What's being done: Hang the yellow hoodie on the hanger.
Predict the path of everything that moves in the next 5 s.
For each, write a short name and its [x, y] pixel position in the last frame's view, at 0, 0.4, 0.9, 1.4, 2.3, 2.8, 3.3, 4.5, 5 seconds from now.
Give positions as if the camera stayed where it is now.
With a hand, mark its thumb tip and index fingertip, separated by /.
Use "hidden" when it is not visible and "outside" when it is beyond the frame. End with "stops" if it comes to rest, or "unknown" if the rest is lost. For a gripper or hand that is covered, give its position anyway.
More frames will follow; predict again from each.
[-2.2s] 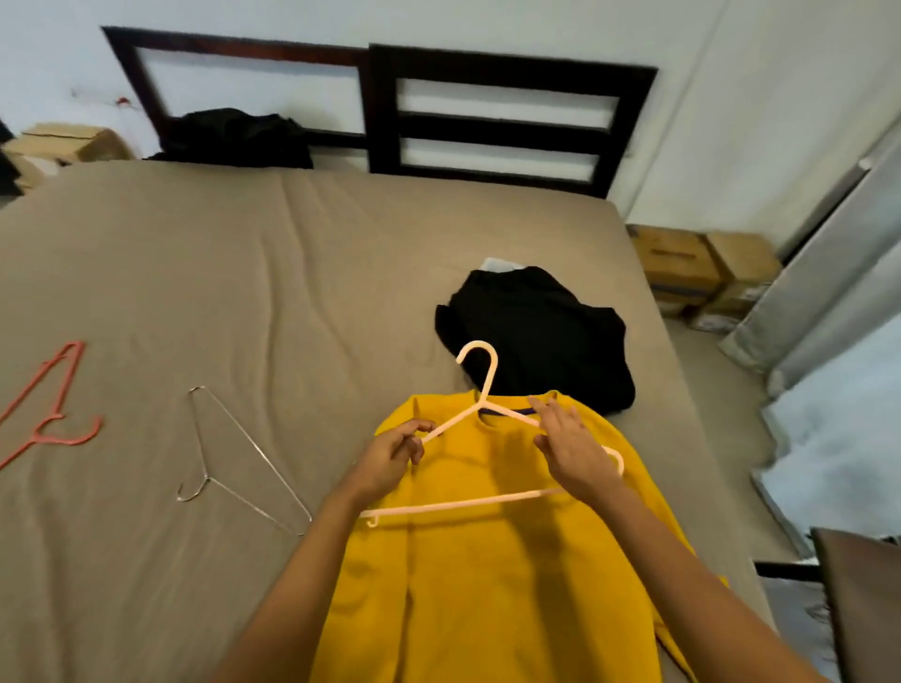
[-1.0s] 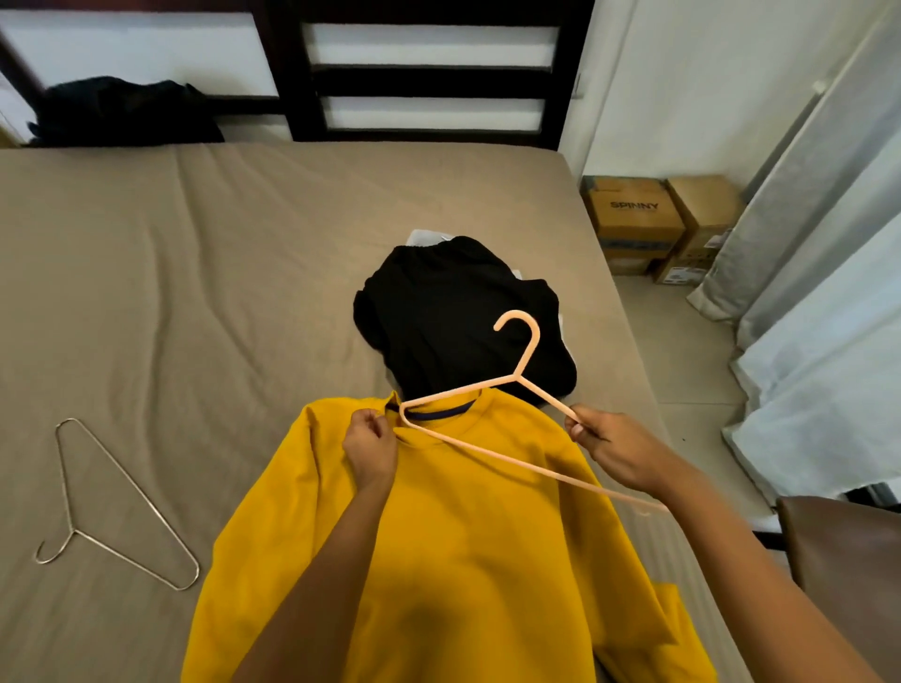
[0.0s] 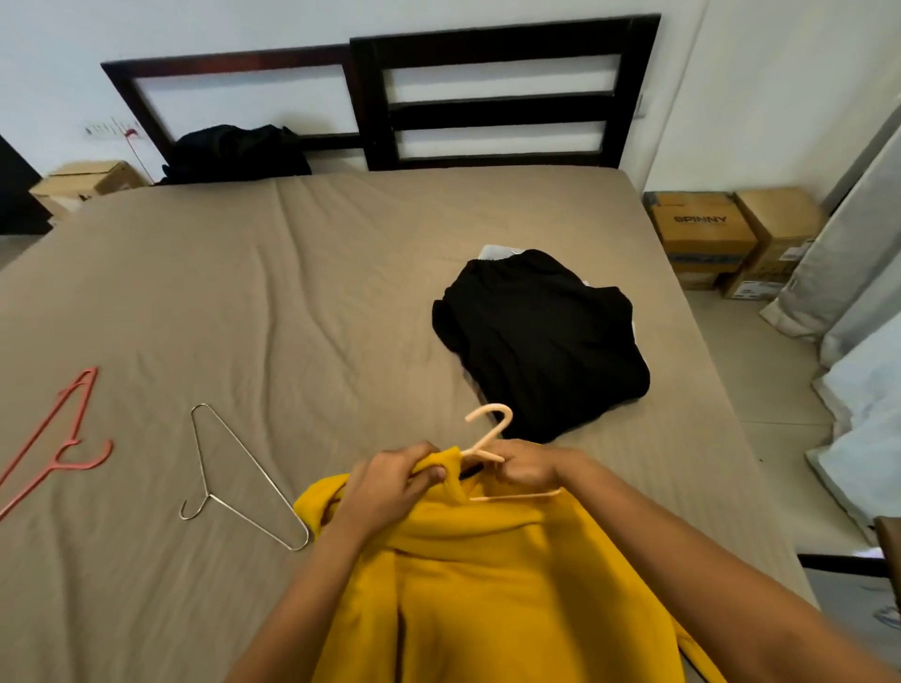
peach plastic hanger: [474, 452] [462, 491] [409, 494] [381, 482] [430, 415] outside hidden hidden hidden
yellow sweatshirt: [500, 608] [491, 637] [485, 639] [494, 632] [479, 600] hidden hidden hidden hidden
left hand: [447, 469]/[438, 459] [427, 504]/[421, 499] [380, 514]/[395, 495] [376, 491]/[372, 500] [412, 421]/[412, 428] outside unknown
right hand: [488, 473]/[464, 474] [524, 536]/[490, 494] [532, 504]/[495, 481] [528, 482]/[524, 460] [495, 415]/[491, 380] [820, 46]/outside unknown

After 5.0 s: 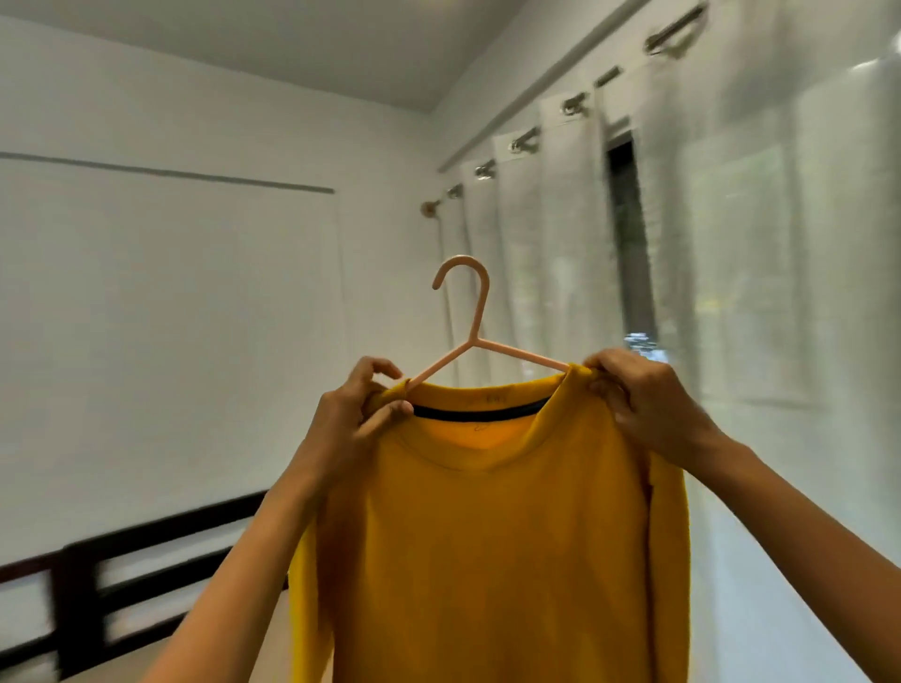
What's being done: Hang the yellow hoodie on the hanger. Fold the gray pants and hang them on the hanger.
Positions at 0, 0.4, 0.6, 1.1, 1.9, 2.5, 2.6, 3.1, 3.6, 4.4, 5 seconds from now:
peach plastic hanger: [473, 342] outside outside hidden hidden hidden hidden hidden hidden hidden hidden
yellow sweatshirt: [493, 577] outside outside hidden hidden hidden hidden hidden hidden hidden hidden
left hand: [410, 403]/[404, 376] [882, 344]/[859, 338] outside unknown
right hand: [600, 383]/[585, 376] outside unknown

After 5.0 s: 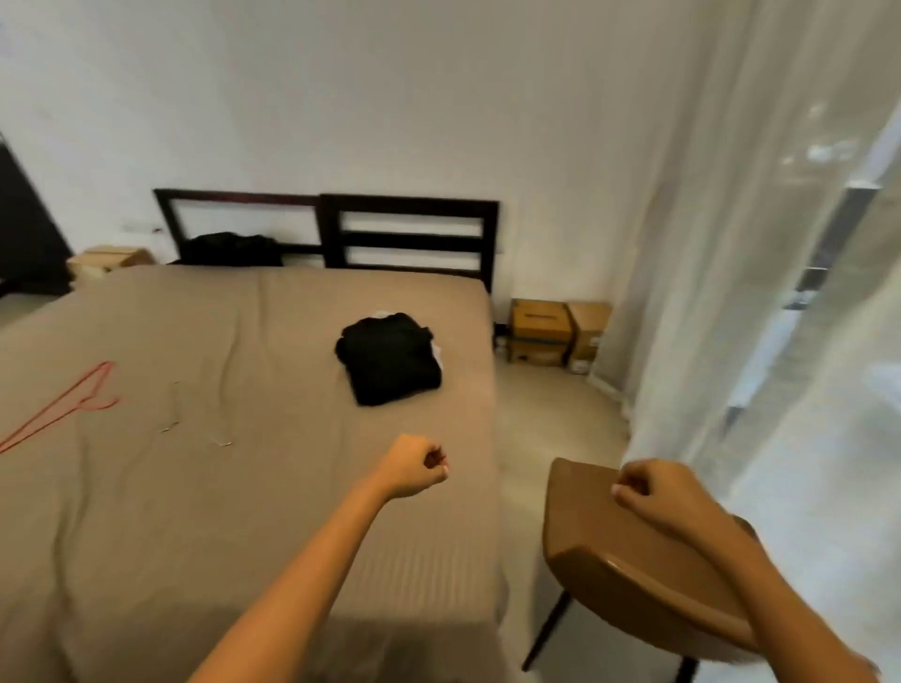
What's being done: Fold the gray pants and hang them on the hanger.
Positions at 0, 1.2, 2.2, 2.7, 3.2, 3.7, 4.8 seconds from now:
black pants: [389, 356] [389, 356] [345, 321] [343, 354] [334, 345] [342, 342] [319, 288]
gray pants: [436, 352] [436, 352] [335, 299] [364, 358] [374, 367] [381, 373] [375, 364]
left hand: [445, 470]/[440, 471] [336, 399]/[336, 400] [334, 326]/[339, 326] [329, 383]/[328, 386] [334, 391]/[338, 373] [344, 399]/[350, 388] [343, 383]/[340, 371]
right hand: [611, 489]/[610, 495] [353, 373]/[382, 355] [372, 291]/[370, 276] [415, 380]/[412, 376] [385, 398]/[388, 384] [406, 378]/[428, 392] [413, 333]/[418, 328]

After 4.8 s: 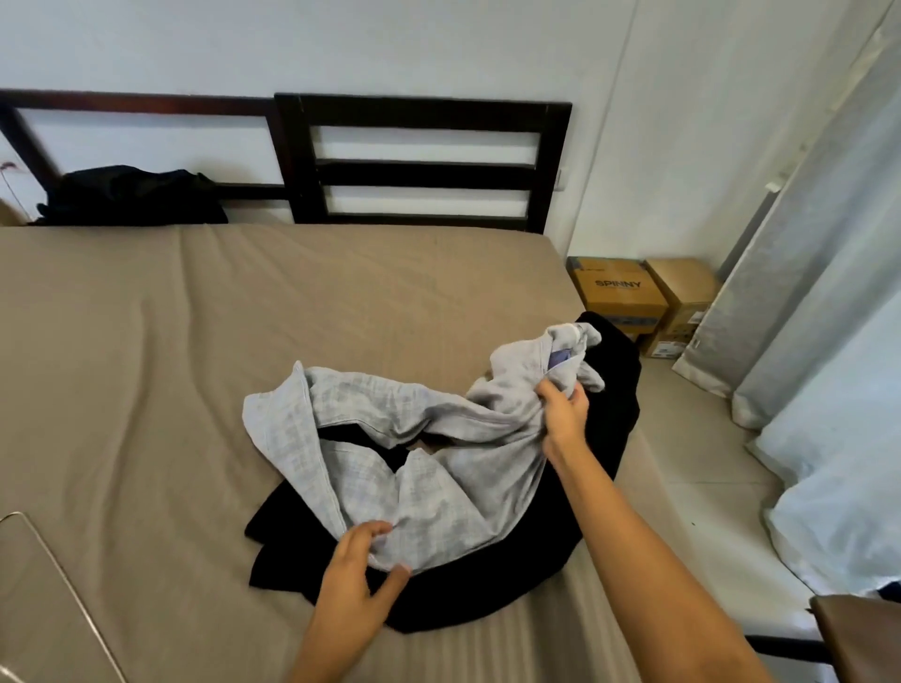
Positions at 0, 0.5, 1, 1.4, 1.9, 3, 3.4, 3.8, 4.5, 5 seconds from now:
gray pants: [458, 465] [584, 454] [668, 502] hidden hidden hidden hidden hidden hidden hidden
left hand: [410, 559]/[396, 525] [231, 64]/[464, 214] unknown

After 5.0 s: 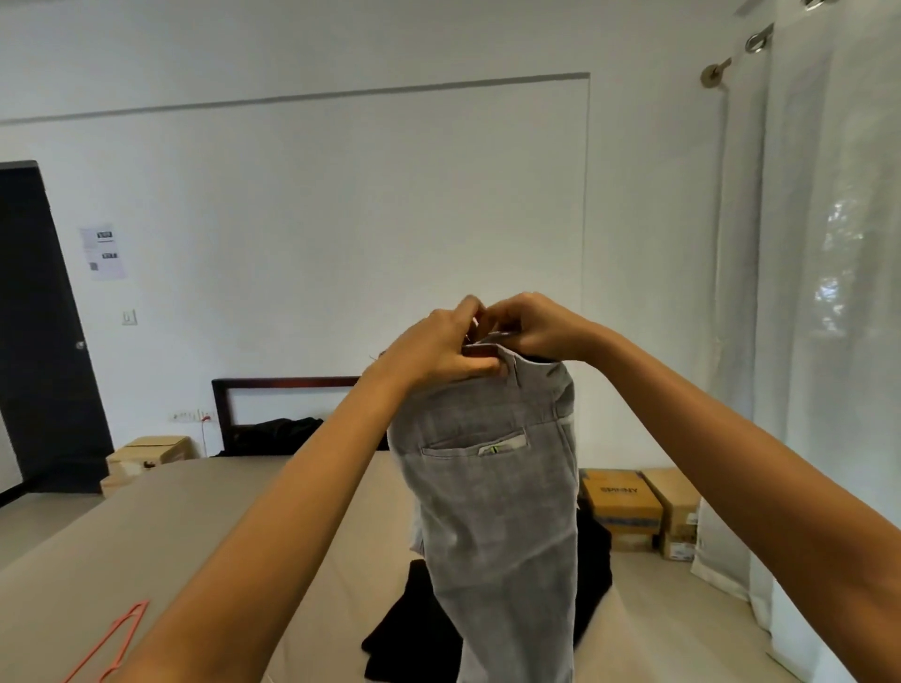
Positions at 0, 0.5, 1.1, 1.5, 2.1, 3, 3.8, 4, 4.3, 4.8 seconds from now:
gray pants: [500, 542] [503, 505] [509, 554] [519, 595] outside outside outside outside outside outside
left hand: [505, 365]/[487, 329] [490, 274]/[481, 277] [487, 331]/[477, 322] [339, 512]/[332, 505] outside outside outside outside outside outside
right hand: [486, 342]/[474, 338] [517, 348]/[511, 331] [524, 556]/[499, 515] [594, 587]/[593, 583] outside outside outside outside outside outside

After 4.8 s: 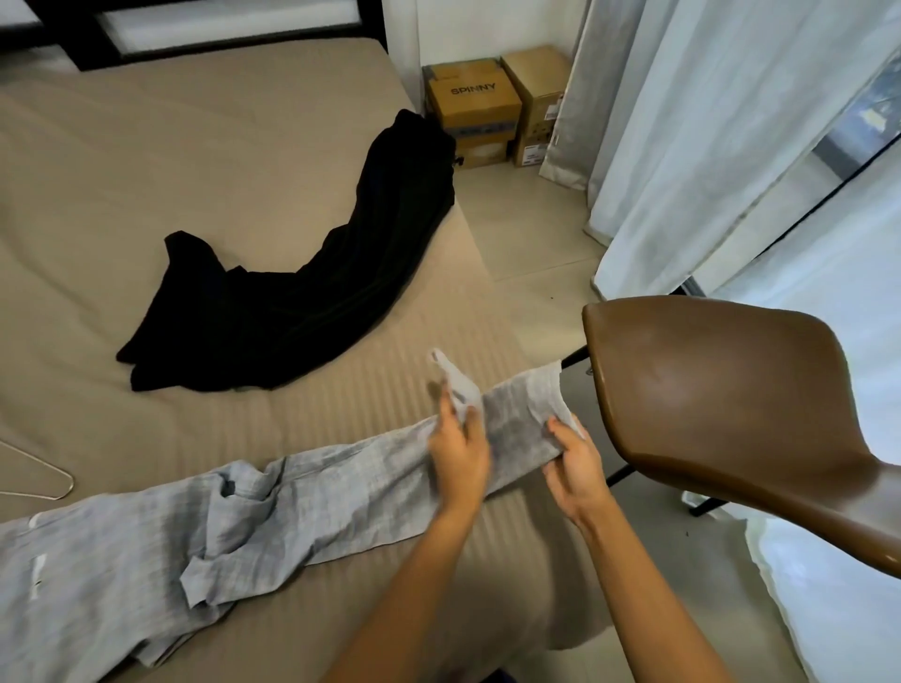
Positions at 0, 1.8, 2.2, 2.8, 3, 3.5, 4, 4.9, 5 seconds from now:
gray pants: [260, 532] [133, 563] [165, 556] [183, 553] [182, 564] [201, 553] [207, 546] stops
left hand: [473, 402]/[452, 387] [7, 579]/[31, 566] outside [29, 594]/outside [216, 482]/[222, 477] [348, 446]/[338, 435] [328, 414]/[316, 437] [333, 398]/[332, 412] [343, 392]/[339, 409]
right hand: [541, 416]/[530, 400] outside unknown

